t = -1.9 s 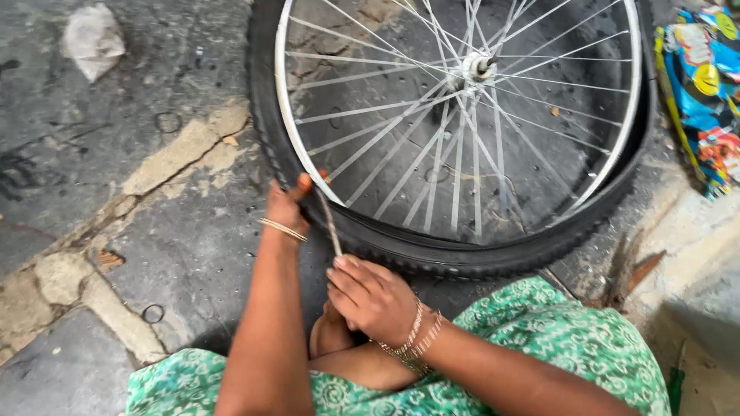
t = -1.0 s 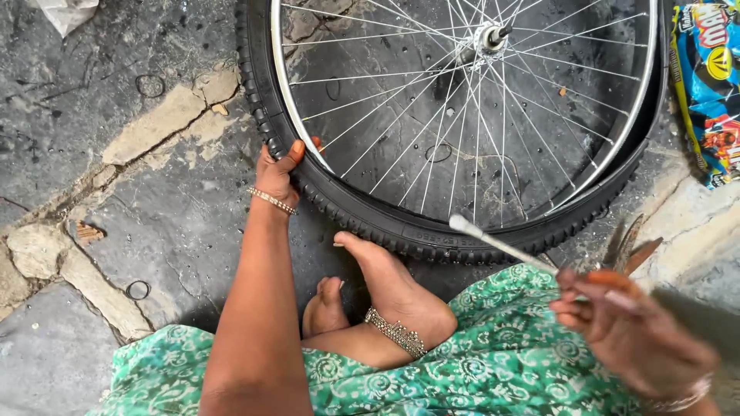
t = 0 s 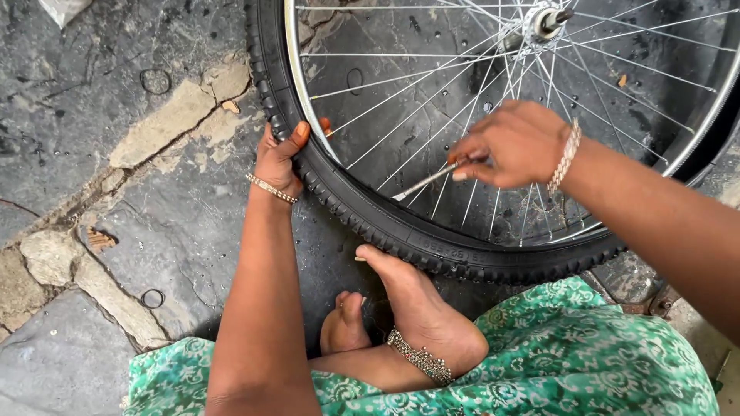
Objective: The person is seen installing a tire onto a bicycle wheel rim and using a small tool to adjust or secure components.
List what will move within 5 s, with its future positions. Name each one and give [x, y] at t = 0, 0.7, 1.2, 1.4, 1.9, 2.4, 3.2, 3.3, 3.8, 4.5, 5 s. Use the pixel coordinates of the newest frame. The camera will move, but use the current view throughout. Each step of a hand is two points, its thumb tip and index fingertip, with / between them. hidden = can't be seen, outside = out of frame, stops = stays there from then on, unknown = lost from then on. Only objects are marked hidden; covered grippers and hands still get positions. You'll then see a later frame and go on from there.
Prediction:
spoked bicycle wheel with black tire: [540, 25] [536, 22] [537, 22] [531, 33] [512, 39] [571, 64] [571, 64] [571, 64] [526, 42] [516, 43] [516, 44]
flathead screwdriver with reddish handle: [456, 166] [447, 165] [457, 203] [462, 177] [522, 239] [511, 245] [518, 293] [513, 280] [455, 228] [431, 153] [418, 139]
left hand: [306, 126]/[302, 114] [332, 156]/[313, 152] [339, 164]/[328, 149] [335, 161]/[326, 153] [347, 187]/[315, 177] outside/[418, 392] [312, 244]/[284, 220] [329, 193]/[320, 187] [346, 186]/[332, 196] [360, 214]/[344, 197] [332, 182]/[329, 171]
right hand: [458, 180]/[456, 161] [466, 150]/[449, 148] [454, 226]/[442, 192] [493, 203]/[468, 163] [502, 260]/[509, 242] [502, 272]/[512, 251] [512, 314]/[528, 293] [512, 310]/[525, 279] [467, 265]/[460, 227] [441, 159]/[430, 146] [428, 141]/[424, 129]

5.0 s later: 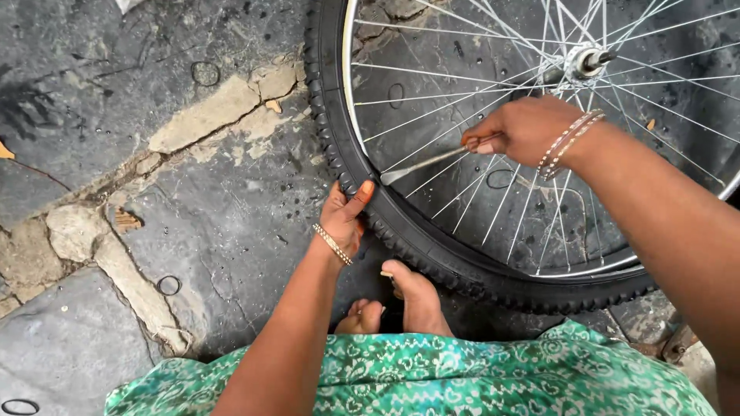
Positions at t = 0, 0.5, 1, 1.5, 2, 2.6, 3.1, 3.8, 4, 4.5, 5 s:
spoked bicycle wheel with black tire: [584, 64] [585, 67] [584, 57] [584, 60] [584, 59] [586, 65] [590, 66] [590, 56] [584, 64] [589, 78] [598, 72]
flathead screwdriver with reddish handle: [462, 150] [460, 146] [455, 148] [456, 152] [452, 132] [417, 222] [486, 165] [466, 181] [456, 214] [447, 241] [464, 229]
left hand: [367, 184]/[363, 173] [371, 190]/[366, 175] [373, 184]/[376, 180] [373, 183]/[373, 175] [376, 184]/[372, 178] [381, 185]/[379, 175] [379, 179]/[371, 168] [375, 179]/[368, 168] [372, 180]/[366, 166] [366, 182]/[359, 170] [395, 133]/[370, 72]
right hand: [475, 153]/[469, 141] [475, 151]/[467, 138] [463, 137]/[452, 123] [497, 122]/[469, 114] [479, 92]/[469, 98] [405, 258]/[409, 254] [519, 133]/[517, 133] [464, 174]/[474, 169] [463, 210]/[476, 200] [447, 254]/[450, 239] [459, 243]/[453, 228]

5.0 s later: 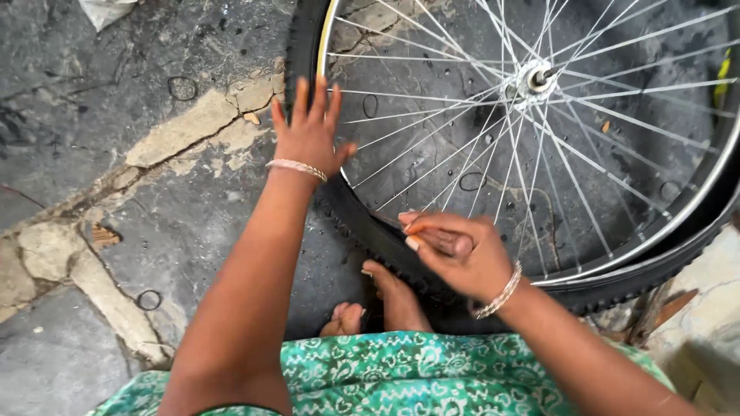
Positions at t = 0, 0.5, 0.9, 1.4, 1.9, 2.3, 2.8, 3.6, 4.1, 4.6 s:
spoked bicycle wheel with black tire: [533, 81] [539, 52] [533, 73] [524, 77] [558, 74] [563, 72] [577, 78] [556, 84] stops
flathead screwdriver with reddish handle: [419, 231] [365, 255] [641, 308] hidden hidden hidden [447, 281] [486, 278] [461, 177] [458, 173]
left hand: [354, 142]/[326, 84] [363, 144]/[341, 94] [320, 136]/[269, 107] [332, 197]/[327, 206] [374, 222]/[356, 197] [380, 226]/[375, 197] [368, 205]/[368, 190] [361, 208]/[359, 195] [362, 206]/[352, 190] [360, 204]/[351, 190]
right hand: [415, 245]/[408, 231] [357, 279]/[361, 270] [616, 292]/[622, 301] [667, 307]/[679, 311] [605, 260]/[665, 251] [691, 254]/[697, 255] [434, 292]/[449, 240] [476, 283]/[485, 275] [505, 154]/[538, 145] [513, 140]/[512, 150]

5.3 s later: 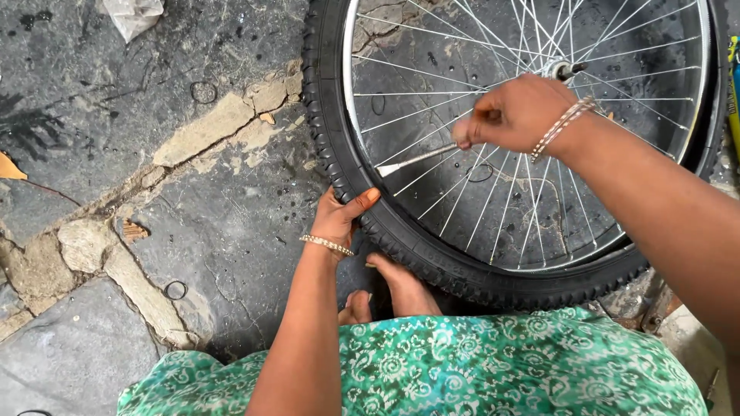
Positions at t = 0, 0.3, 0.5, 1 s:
flathead screwdriver with reddish handle: [458, 144] [448, 127] [446, 125] [443, 139]
right hand: [463, 131]/[484, 127] [452, 131]/[471, 112] [436, 116]/[455, 115] [440, 134]/[455, 137]

